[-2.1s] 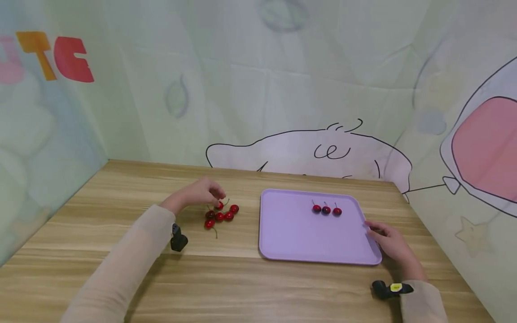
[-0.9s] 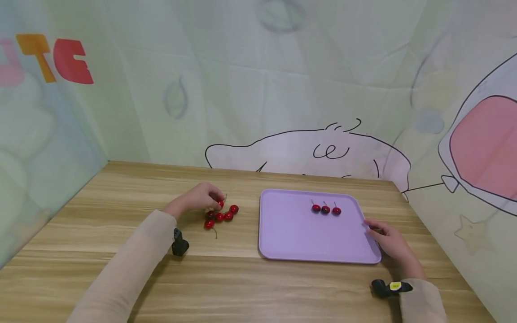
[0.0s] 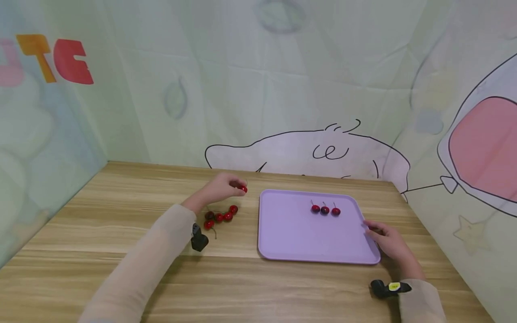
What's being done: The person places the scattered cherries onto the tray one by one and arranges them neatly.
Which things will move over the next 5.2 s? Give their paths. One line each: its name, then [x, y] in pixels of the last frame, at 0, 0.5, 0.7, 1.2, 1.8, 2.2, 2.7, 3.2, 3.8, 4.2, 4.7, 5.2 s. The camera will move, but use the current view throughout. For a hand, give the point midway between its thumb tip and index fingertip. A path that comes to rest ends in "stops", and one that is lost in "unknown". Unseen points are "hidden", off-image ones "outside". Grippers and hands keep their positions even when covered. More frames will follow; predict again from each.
red cherry: [243, 188] [266, 189] [273, 189] [288, 193] [298, 198] [303, 203] [303, 207] stops
left hand: [237, 189] [259, 189] [266, 189] [281, 194] [290, 197] [295, 202] [296, 207] [297, 208] [297, 207] [298, 207] [296, 205] [285, 189]

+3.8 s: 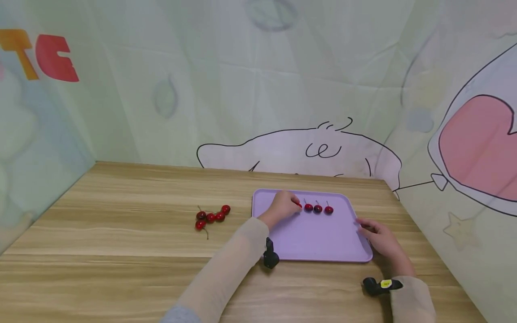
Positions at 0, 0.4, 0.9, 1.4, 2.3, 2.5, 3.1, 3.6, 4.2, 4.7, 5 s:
left hand: [291, 207] [291, 206] [289, 204] [278, 188] [225, 179] [213, 186] [195, 201] [194, 211] stops

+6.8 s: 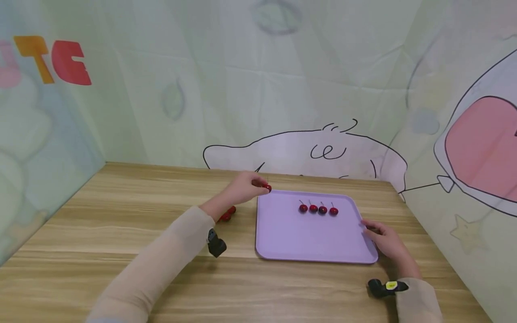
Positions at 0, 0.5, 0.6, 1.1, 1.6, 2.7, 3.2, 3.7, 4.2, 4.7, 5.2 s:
dark red cherry: [267, 188] [285, 192] [287, 193] [291, 201] [293, 206] stops
left hand: [259, 188] [275, 191] [278, 193] [282, 201] [284, 205] [284, 207] [285, 207] [280, 196] [270, 184] [249, 183] [231, 197]

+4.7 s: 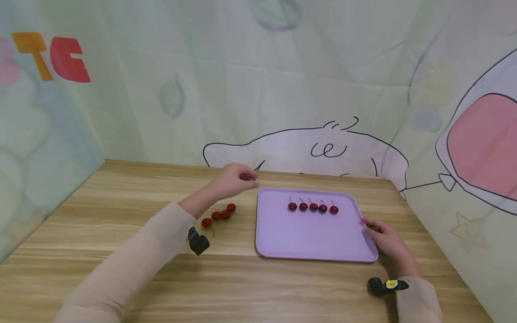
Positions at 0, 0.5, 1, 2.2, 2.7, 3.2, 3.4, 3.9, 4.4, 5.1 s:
red cherry: [216, 215] [216, 215] [216, 215] [217, 216] [218, 212] [227, 205] [235, 202] [259, 193] [275, 192] [282, 198]
left hand: [249, 182] [231, 195] [221, 207] [212, 215] [212, 210] [220, 202] [229, 199] [253, 192] [268, 190] [275, 196]

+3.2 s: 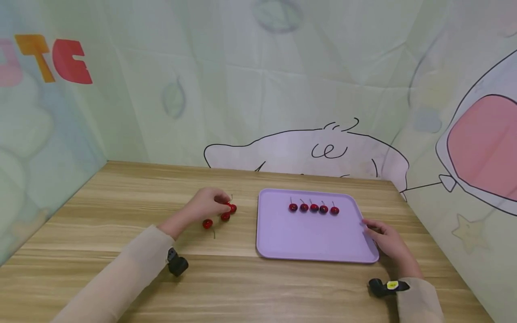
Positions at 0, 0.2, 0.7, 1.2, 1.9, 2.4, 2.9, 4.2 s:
red cherry: [228, 205] [235, 203] [260, 193] [275, 193] [283, 199] [284, 205] stops
left hand: [221, 203] [230, 199] [254, 192] [269, 191] [276, 197] [276, 204] [276, 205] [273, 196]

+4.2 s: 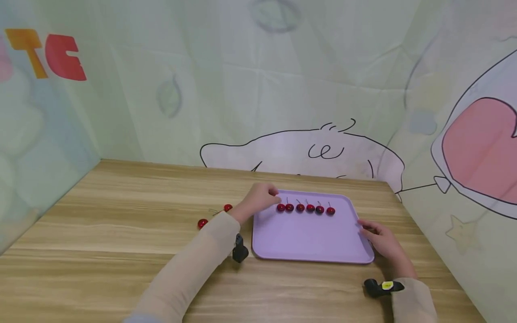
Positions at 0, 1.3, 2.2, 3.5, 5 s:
red cherry: [220, 216] [220, 216] [221, 216] [232, 201] [267, 198]
left hand: [269, 196] [222, 203] [216, 216] [225, 201] [261, 198]

